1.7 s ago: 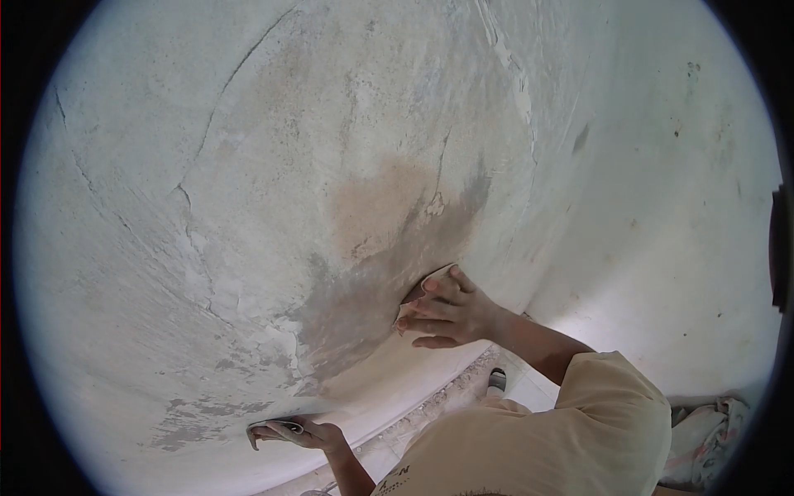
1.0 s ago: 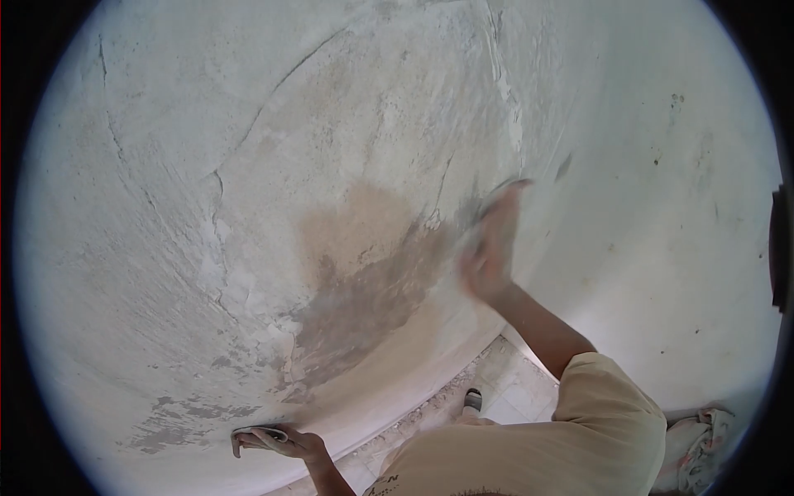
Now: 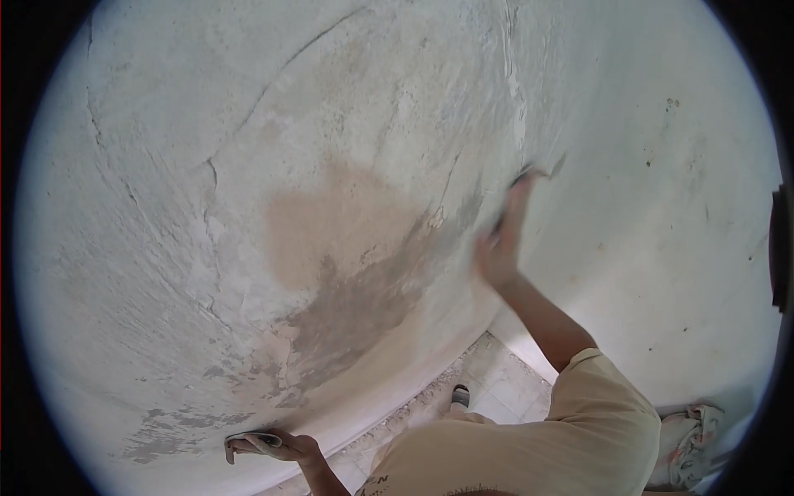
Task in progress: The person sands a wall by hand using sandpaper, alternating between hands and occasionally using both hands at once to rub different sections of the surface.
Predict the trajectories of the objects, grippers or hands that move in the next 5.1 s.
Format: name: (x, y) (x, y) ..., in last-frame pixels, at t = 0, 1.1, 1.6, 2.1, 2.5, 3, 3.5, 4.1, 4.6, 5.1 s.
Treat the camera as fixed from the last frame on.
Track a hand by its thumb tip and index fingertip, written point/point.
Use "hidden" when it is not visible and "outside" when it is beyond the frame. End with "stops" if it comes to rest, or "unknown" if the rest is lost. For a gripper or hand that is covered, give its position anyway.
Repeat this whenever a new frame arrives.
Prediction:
folded sandpaper with pad: (249, 439) (253, 441) (254, 440) (254, 439) (255, 456) (397, 360) (387, 332) (401, 322) stops
folded sandpaper with pad: (519, 192) (395, 290) (466, 273) (491, 256) (519, 231) (554, 192) (564, 174) (579, 147) (582, 147) (586, 140)
left hand: (269, 432)/(242, 433) (278, 430)/(246, 433) (281, 432)/(249, 432) (277, 431)/(247, 432) (275, 448)/(243, 438) (422, 370)/(390, 354) (404, 335)/(385, 325) (419, 320)/(388, 314) stops
right hand: (467, 226)/(506, 186) (389, 320)/(383, 289) (436, 312)/(461, 274) (467, 291)/(490, 258) (502, 260)/(517, 233) (539, 214)/(551, 194) (550, 188)/(563, 172) (563, 164)/(577, 148) (565, 162)/(576, 150) (575, 153)/(580, 145)

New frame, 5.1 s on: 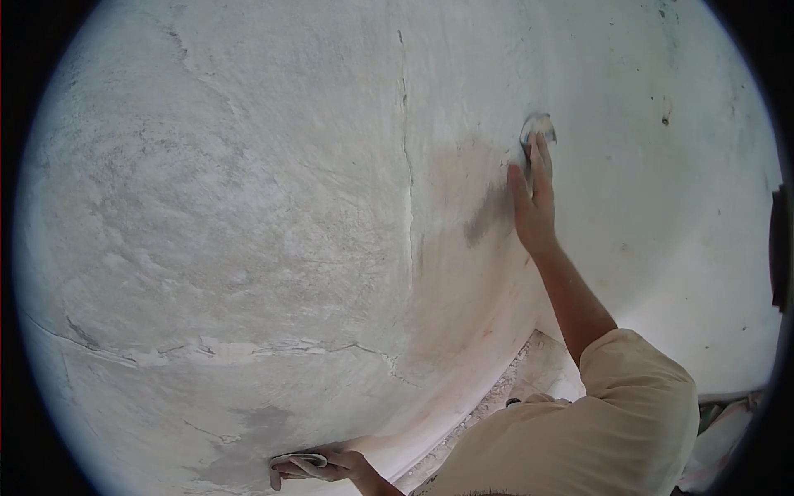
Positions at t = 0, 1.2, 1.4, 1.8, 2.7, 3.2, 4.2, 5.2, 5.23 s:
folded sandpaper with pad: (295, 463) (291, 459) (287, 456) outside outside outside outside stops
folded sandpaper with pad: (536, 131) (516, 260) (518, 276) (497, 334) (456, 432) (391, 485) outside stops
left hand: (319, 456)/(286, 456) (317, 461)/(295, 455) (323, 470)/(298, 466) outside outside outside outside outside outside
right hand: (516, 169)/(532, 140) (499, 279)/(515, 249) (502, 293)/(515, 267) (475, 348)/(484, 326) (446, 437)/(452, 428) (387, 493)/(400, 483) outside/(326, 490) stops

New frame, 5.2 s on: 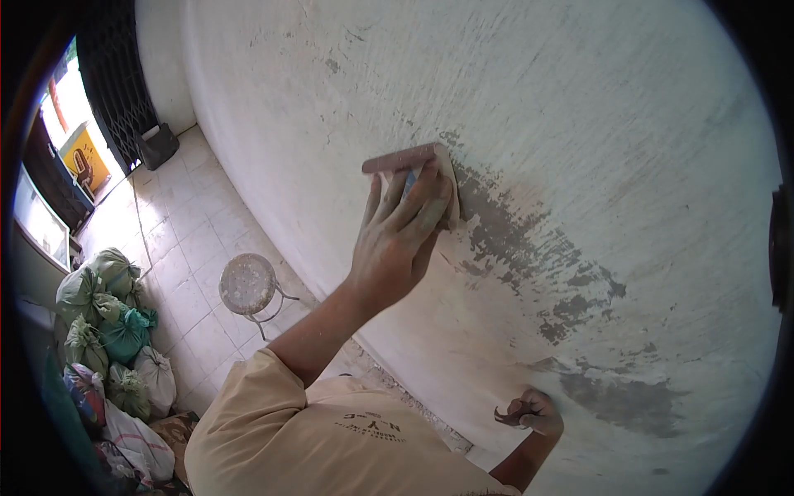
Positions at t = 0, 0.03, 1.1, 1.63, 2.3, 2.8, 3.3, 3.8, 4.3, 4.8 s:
folded sandpaper with pad: (419, 167) (419, 164) (374, 376) (369, 385) (273, 164) (311, 124) (313, 128) stops
folded sandpaper with pad: (512, 413) (513, 414) (456, 462) (444, 471) (417, 362) (450, 227) (447, 229) (453, 222) (447, 224) (456, 215)
left hand: (436, 223)/(446, 183) (435, 222)/(446, 183) (365, 398)/(375, 384) (359, 401)/(369, 389) (283, 192)/(283, 181) (312, 154)/(321, 140) (311, 155)/(321, 138) (313, 159)/(322, 141) (317, 160)/(323, 140) unknown
right hand: (518, 421)/(522, 408) (517, 421)/(522, 409) (463, 458)/(462, 459) (428, 474)/(435, 472) (401, 366)/(420, 350) (429, 235)/(445, 216) (437, 230)/(447, 210) (445, 221)/(455, 207) (438, 224)/(450, 203) (447, 211)/(454, 206)

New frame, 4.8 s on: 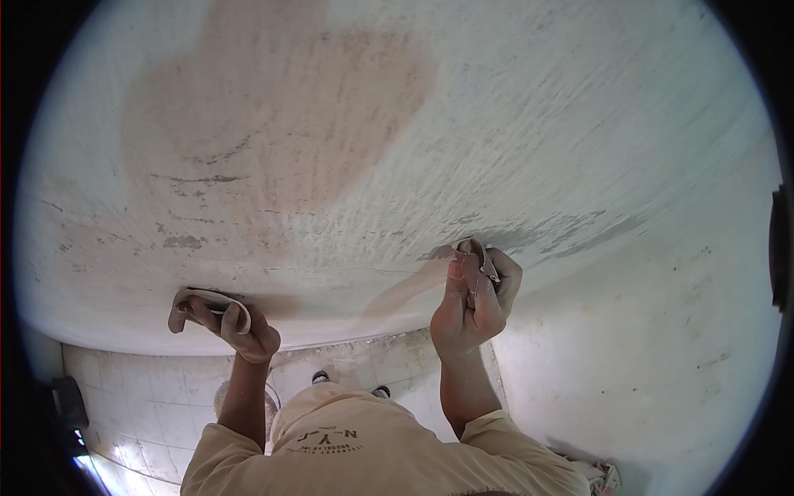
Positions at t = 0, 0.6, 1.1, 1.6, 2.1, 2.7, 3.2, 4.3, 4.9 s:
folded sandpaper with pad: (208, 302) (209, 303) (192, 302) (464, 251) (470, 247) (466, 268) (469, 258) (424, 323) (331, 341)
folded sandpaper with pad: (473, 262) (465, 262) (598, 278) (615, 241) (614, 244) (613, 245) (613, 246) (612, 253) (500, 282)
right hand: (457, 263)/(460, 254) (451, 269)/(464, 250) (591, 271)/(601, 264) (613, 235)/(624, 228) (613, 242)/(619, 232) (615, 244)/(615, 231) (613, 244)/(615, 232) (607, 247)/(607, 240) (492, 288)/(503, 280)

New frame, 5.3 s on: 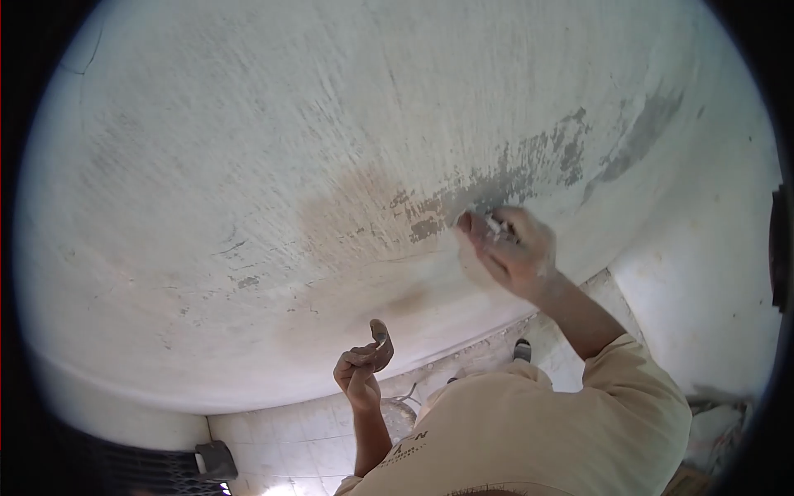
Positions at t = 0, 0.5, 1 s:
folded sandpaper with pad: (484, 228) (497, 216) (510, 201)
right hand: (482, 243)/(484, 240) (486, 237)/(484, 228) (503, 212)/(500, 208)

